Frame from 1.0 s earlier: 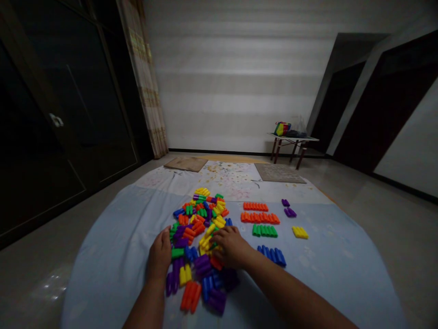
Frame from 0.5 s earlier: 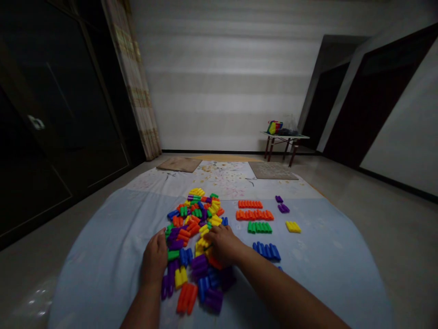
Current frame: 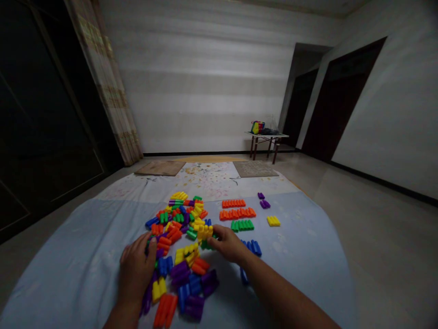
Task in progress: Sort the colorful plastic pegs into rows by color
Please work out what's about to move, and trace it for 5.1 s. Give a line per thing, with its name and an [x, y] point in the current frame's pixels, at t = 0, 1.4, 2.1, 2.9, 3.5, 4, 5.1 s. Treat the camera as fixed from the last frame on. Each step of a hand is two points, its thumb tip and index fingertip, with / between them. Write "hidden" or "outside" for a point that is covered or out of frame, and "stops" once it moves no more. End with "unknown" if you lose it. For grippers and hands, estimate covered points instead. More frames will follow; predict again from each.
yellow peg block: [205, 233] [275, 234] [286, 217] [285, 218] stops
green peg block: [207, 244] [207, 244] [207, 244] [207, 244] [209, 244] [257, 217] [248, 222]
left hand: [157, 241]/[156, 234] [190, 246]/[187, 240] [187, 247]/[186, 241] [192, 244]/[188, 237] [203, 248]/[199, 241] [198, 247]/[197, 241] [197, 247]/[196, 242]
right hand: [206, 241]/[203, 237] [279, 235]/[277, 227] [288, 222]/[285, 214] [270, 218]/[265, 212] [211, 263]/[205, 240] [263, 224]/[257, 213] [250, 230]/[249, 219]

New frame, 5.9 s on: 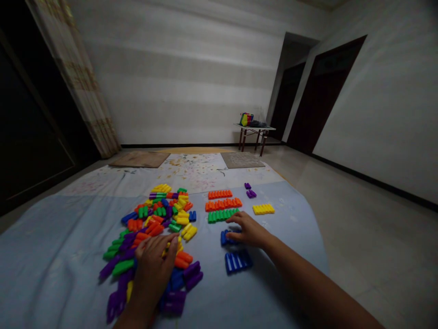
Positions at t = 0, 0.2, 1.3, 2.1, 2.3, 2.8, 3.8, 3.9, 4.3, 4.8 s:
small green peg block: [174, 228] [174, 228] [174, 228] [174, 228] [174, 228] [177, 224] [247, 214] [246, 210] [240, 212] [240, 213]
left hand: [178, 243]/[178, 239] [180, 243]/[180, 239] [181, 246]/[182, 241] [145, 237]/[146, 235] [147, 239]/[149, 237] [152, 242]/[155, 240] [159, 224]/[160, 225] [159, 226]/[160, 229] [159, 233]/[161, 235] [159, 234]/[162, 237]
right hand: [228, 237]/[226, 224] [232, 242]/[229, 231] [227, 248]/[225, 225] [207, 237]/[203, 223] [183, 236]/[179, 229] [180, 229]/[178, 222] [247, 218]/[245, 213] [246, 215]/[245, 210] [244, 216]/[241, 212] [199, 221]/[192, 212]

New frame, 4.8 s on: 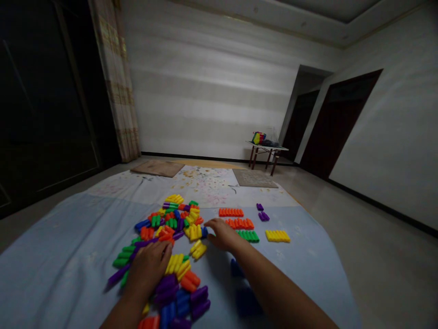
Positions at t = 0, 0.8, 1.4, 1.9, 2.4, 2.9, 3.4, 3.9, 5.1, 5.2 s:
yellow peg block: [194, 232] [187, 236] [253, 231] [273, 251] [280, 249] [287, 250] stops
yellow peg block: [198, 249] [198, 249] [198, 249] [198, 249] [198, 249] [198, 249] [198, 259] [208, 267] [276, 247] [276, 247]
blue two-peg block: [204, 232] [192, 241] [194, 244] stops
right hand: [210, 237]/[203, 227] [186, 253]/[186, 239] [253, 238]/[247, 226] [275, 259]/[270, 243] [285, 255]/[277, 240] [249, 248]/[243, 237] [204, 256]/[196, 245] [212, 275]/[209, 255] [276, 256]/[268, 243] [277, 256]/[268, 242]

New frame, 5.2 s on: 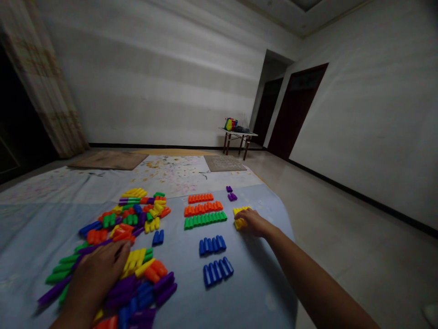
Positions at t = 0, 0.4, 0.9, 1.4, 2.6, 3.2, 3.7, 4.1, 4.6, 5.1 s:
blue two-peg block: [158, 238] [158, 238] [158, 239] [168, 244] [236, 243] [230, 265] stops
uneven row of blue pegs: [213, 245] [213, 245] [213, 245] [213, 245] [213, 245] [213, 245] [210, 243] [199, 239] [201, 242] [201, 242]
right hand: [241, 231]/[234, 221] [242, 229]/[234, 226] [168, 242]/[157, 235] [180, 242]/[172, 237] [242, 253]/[228, 234] [235, 256]/[227, 237] [208, 256]/[204, 237] [198, 250]/[194, 232] [221, 285]/[217, 247] [207, 291]/[205, 262]

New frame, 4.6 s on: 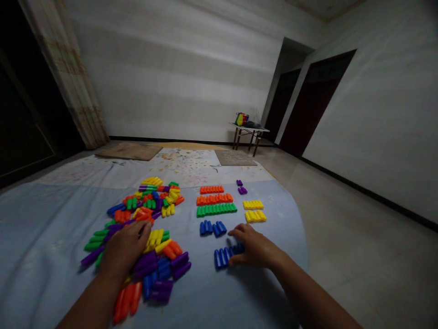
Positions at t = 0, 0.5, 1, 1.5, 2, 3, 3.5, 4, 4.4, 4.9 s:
blue five-peg block: [227, 256] [220, 256] stops
small green peg block: [166, 235] [166, 235] [166, 235] [166, 235] [166, 235] [182, 230] [196, 205] [215, 200] [230, 206] [230, 207]
right hand: [231, 268]/[227, 234] [217, 271]/[216, 247] [210, 236]/[209, 215] [207, 241]/[204, 222] [212, 241]/[208, 221] [189, 228]/[181, 219] [199, 210]/[191, 197] [220, 205]/[209, 195] [236, 208]/[225, 200] [233, 206]/[226, 196]

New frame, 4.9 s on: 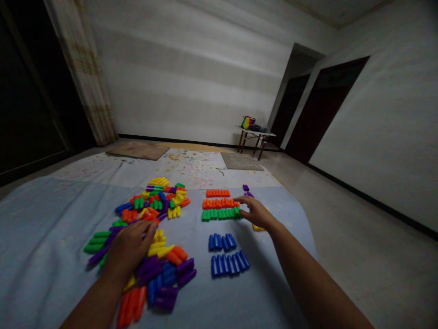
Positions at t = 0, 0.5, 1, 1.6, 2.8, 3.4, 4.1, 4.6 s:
orange peg block: [177, 256] [177, 256] [175, 252] [205, 225] [229, 194] [229, 200] [227, 201] [223, 202]
left hand: [158, 226]/[158, 226] [153, 223]/[153, 224] [129, 216]/[130, 219] [139, 221]/[137, 228] [135, 224]/[136, 228] [135, 224]/[137, 227] [137, 222]/[137, 227] [137, 223]/[137, 231]
right hand: [241, 212]/[234, 201] [226, 224]/[219, 217] [166, 265]/[173, 245] [207, 233]/[197, 226] [232, 200]/[224, 189] [235, 203]/[224, 197] [234, 201]/[225, 193] [194, 237]/[185, 231]

